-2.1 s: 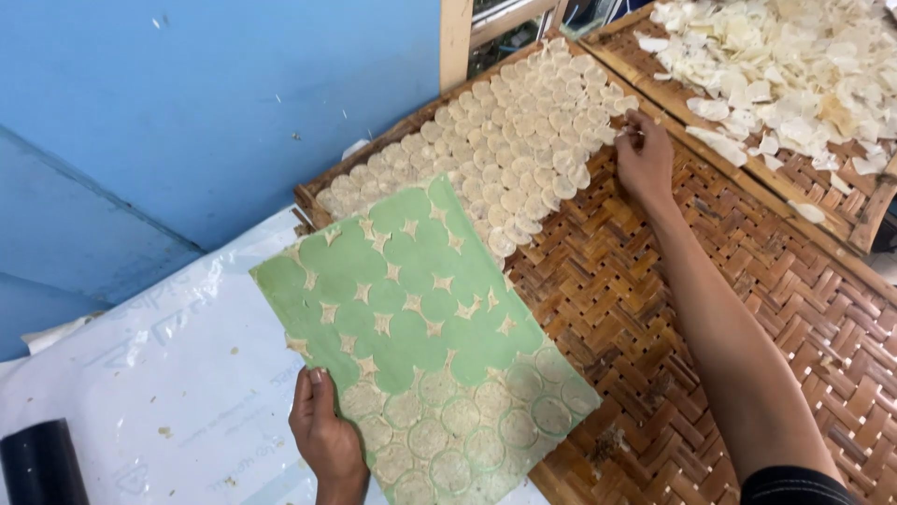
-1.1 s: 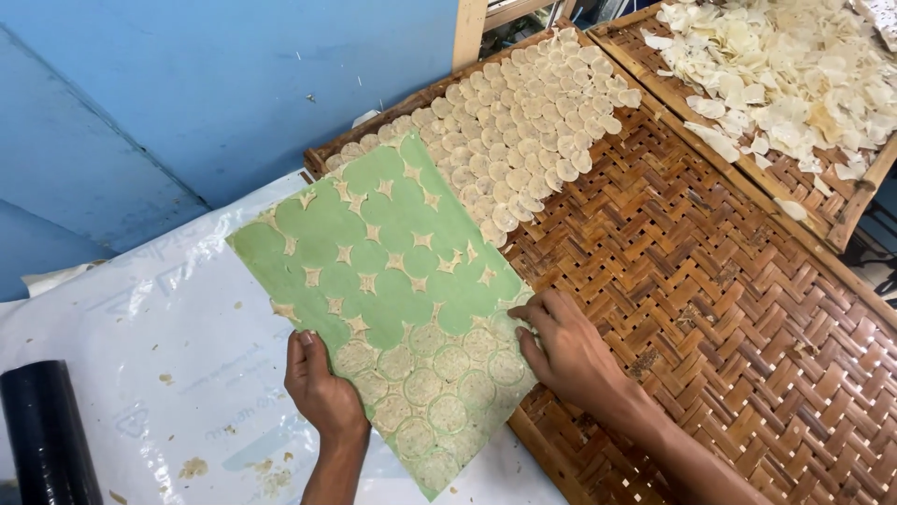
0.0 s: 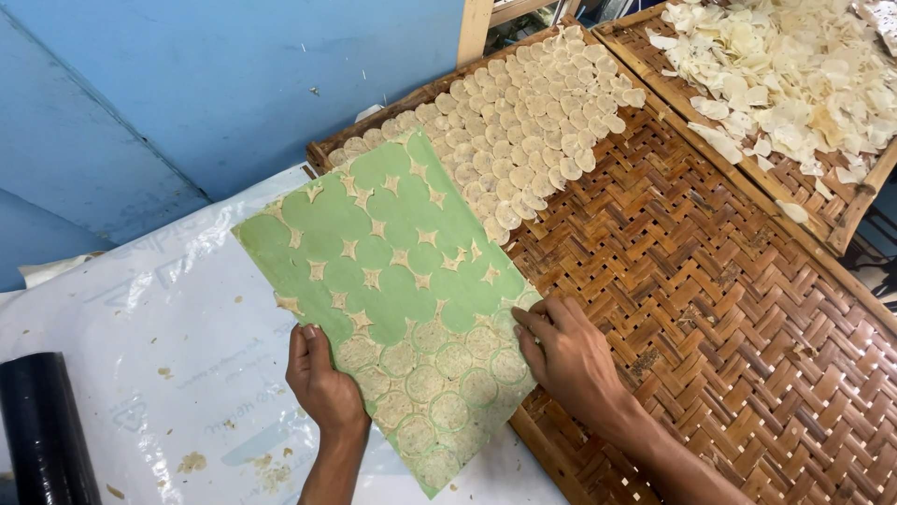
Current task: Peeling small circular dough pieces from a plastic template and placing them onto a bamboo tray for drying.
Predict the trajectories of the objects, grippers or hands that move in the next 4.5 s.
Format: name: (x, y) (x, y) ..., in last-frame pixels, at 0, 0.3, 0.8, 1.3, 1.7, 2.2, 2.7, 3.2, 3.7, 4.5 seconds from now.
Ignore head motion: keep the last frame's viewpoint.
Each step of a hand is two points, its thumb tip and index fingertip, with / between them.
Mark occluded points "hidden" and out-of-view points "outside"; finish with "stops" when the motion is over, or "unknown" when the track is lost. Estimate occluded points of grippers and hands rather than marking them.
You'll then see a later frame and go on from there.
green plastic template sheet: (395, 303) (395, 303) (396, 303) (398, 300) (404, 290) (407, 286) (409, 285) (412, 289) (414, 286) (384, 277)
round dough piece: hidden hidden (525, 336) (516, 322) (586, 220) (628, 135) (638, 88) (634, 90) (631, 89) (620, 101)
round dough piece: hidden hidden hidden hidden (538, 293) (542, 301) (546, 307) (547, 309) (546, 304) (520, 270)
left hand: (312, 331)/(333, 337) (312, 331)/(331, 340) (314, 331)/(333, 340) (315, 327)/(335, 329) (318, 320)/(337, 323) (316, 326)/(335, 325) (317, 328)/(331, 319) (318, 330)/(335, 331) (319, 325)/(336, 327) (304, 328)/(324, 328)
right hand: (519, 330)/(518, 312) (520, 331)/(523, 321) (519, 334)/(519, 327) (529, 321)/(527, 315) (596, 221)/(594, 213) (634, 134)/(633, 127) (642, 91)/(644, 85) (637, 94)/(640, 88) (642, 93)/(634, 86) (553, 230)/(545, 230)

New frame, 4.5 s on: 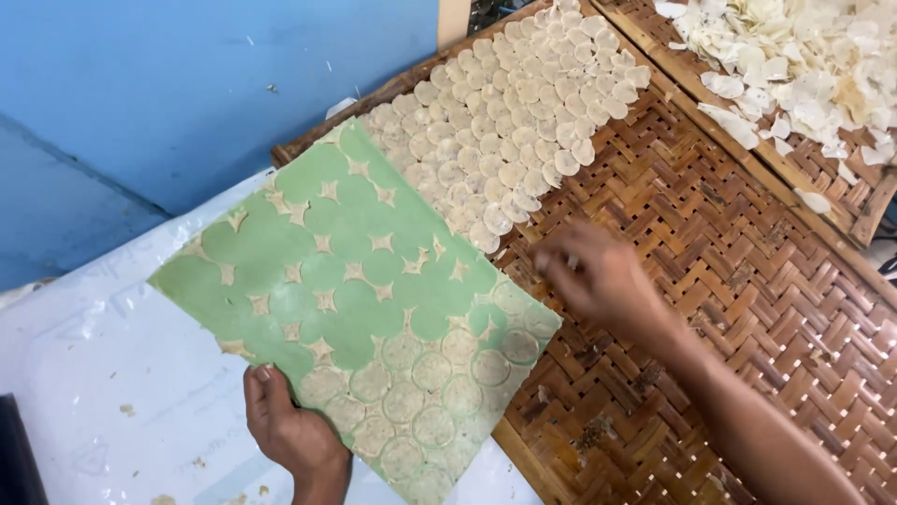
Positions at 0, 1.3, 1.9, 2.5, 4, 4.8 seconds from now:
green plastic template sheet: (357, 309) (368, 335) (368, 332) (368, 326) (372, 318) (385, 307)
round dough piece: (510, 297) (514, 332) (520, 326) (535, 312) (609, 194) (665, 82)
left hand: (267, 373)/(290, 372) (270, 378)/(294, 387) (272, 376)/(294, 379) (269, 376)/(291, 370) (275, 370)/(294, 360) (286, 366)/(298, 357)
right hand: (546, 256)/(537, 254) (526, 322)/(529, 321) (532, 307)/(538, 303) (552, 298)/(541, 282) (618, 191)/(614, 183) (671, 75)/(670, 79)

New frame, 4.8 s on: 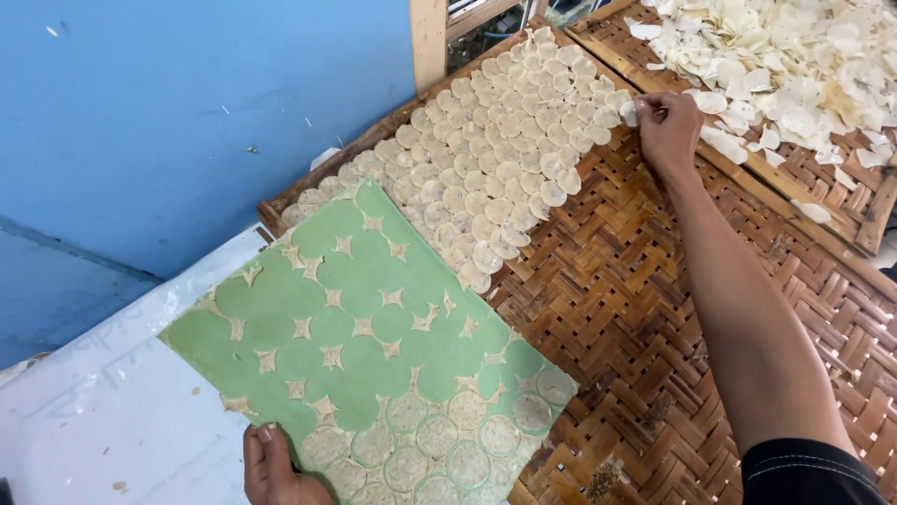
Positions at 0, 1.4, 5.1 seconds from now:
green plastic template sheet: (369, 359) (376, 397) hidden
round dough piece: (631, 112) (626, 154) (626, 154)
left hand: (268, 432)/(280, 421) (276, 444)/(296, 388) unknown
right hand: (638, 103)/(638, 106) (553, 338)/(552, 331) (423, 417)/(421, 402)

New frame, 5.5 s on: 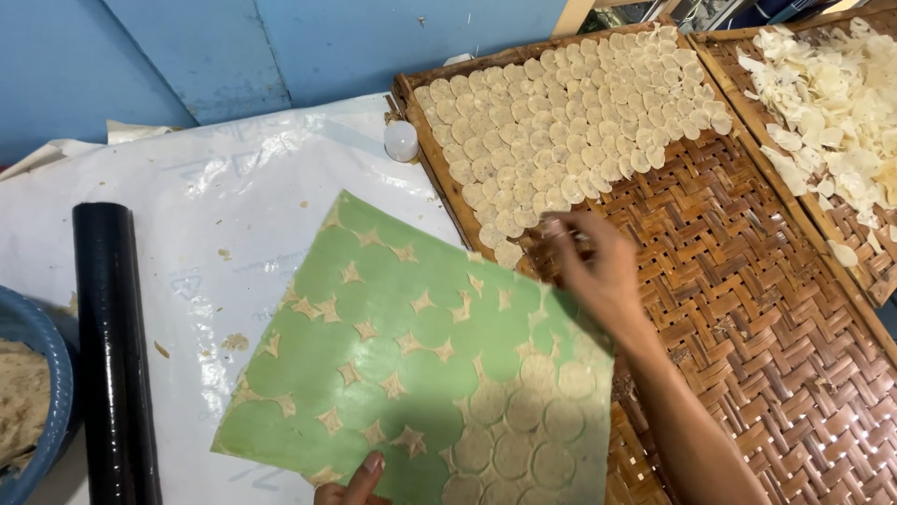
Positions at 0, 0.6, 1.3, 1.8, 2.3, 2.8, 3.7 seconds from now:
green plastic template sheet: (421, 362) (408, 344) stops
round dough piece: (488, 403) (472, 352) stops
round dough piece: (474, 449) (473, 393) stops
left hand: (373, 466)/(378, 461) (403, 447)/(389, 402) stops
right hand: (552, 228)/(547, 222) (493, 348)/(478, 325) (488, 322)/(475, 303) (494, 348)/(466, 337) (513, 319)/(511, 306) (511, 307)/(503, 289) (493, 355)/(468, 325)

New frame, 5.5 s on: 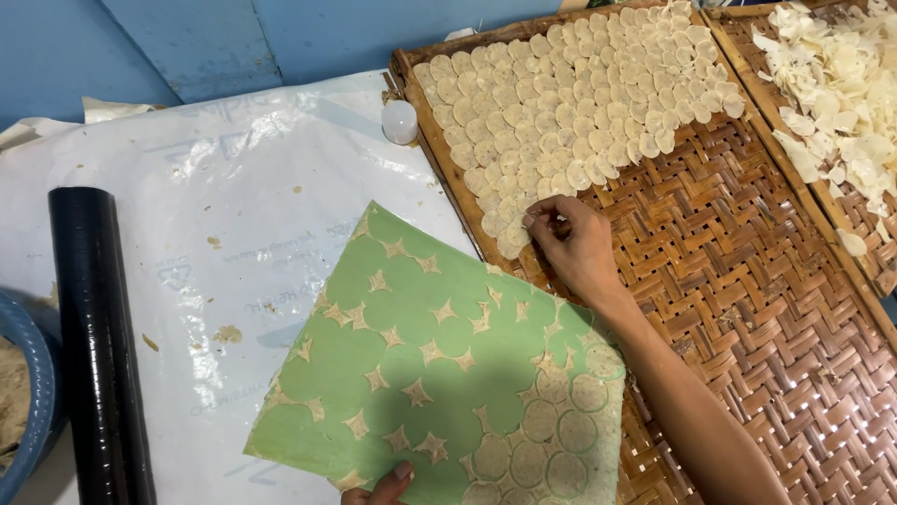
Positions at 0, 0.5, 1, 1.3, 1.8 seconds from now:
green plastic template sheet: hidden hidden (406, 360) (374, 358) (386, 361)
round dough piece: hidden hidden (479, 420) (462, 390) (463, 393)
right hand: (528, 225)/(530, 215) (546, 222)/(547, 205) (542, 294)/(534, 278) (492, 374)/(471, 351) (476, 397)/(476, 382)

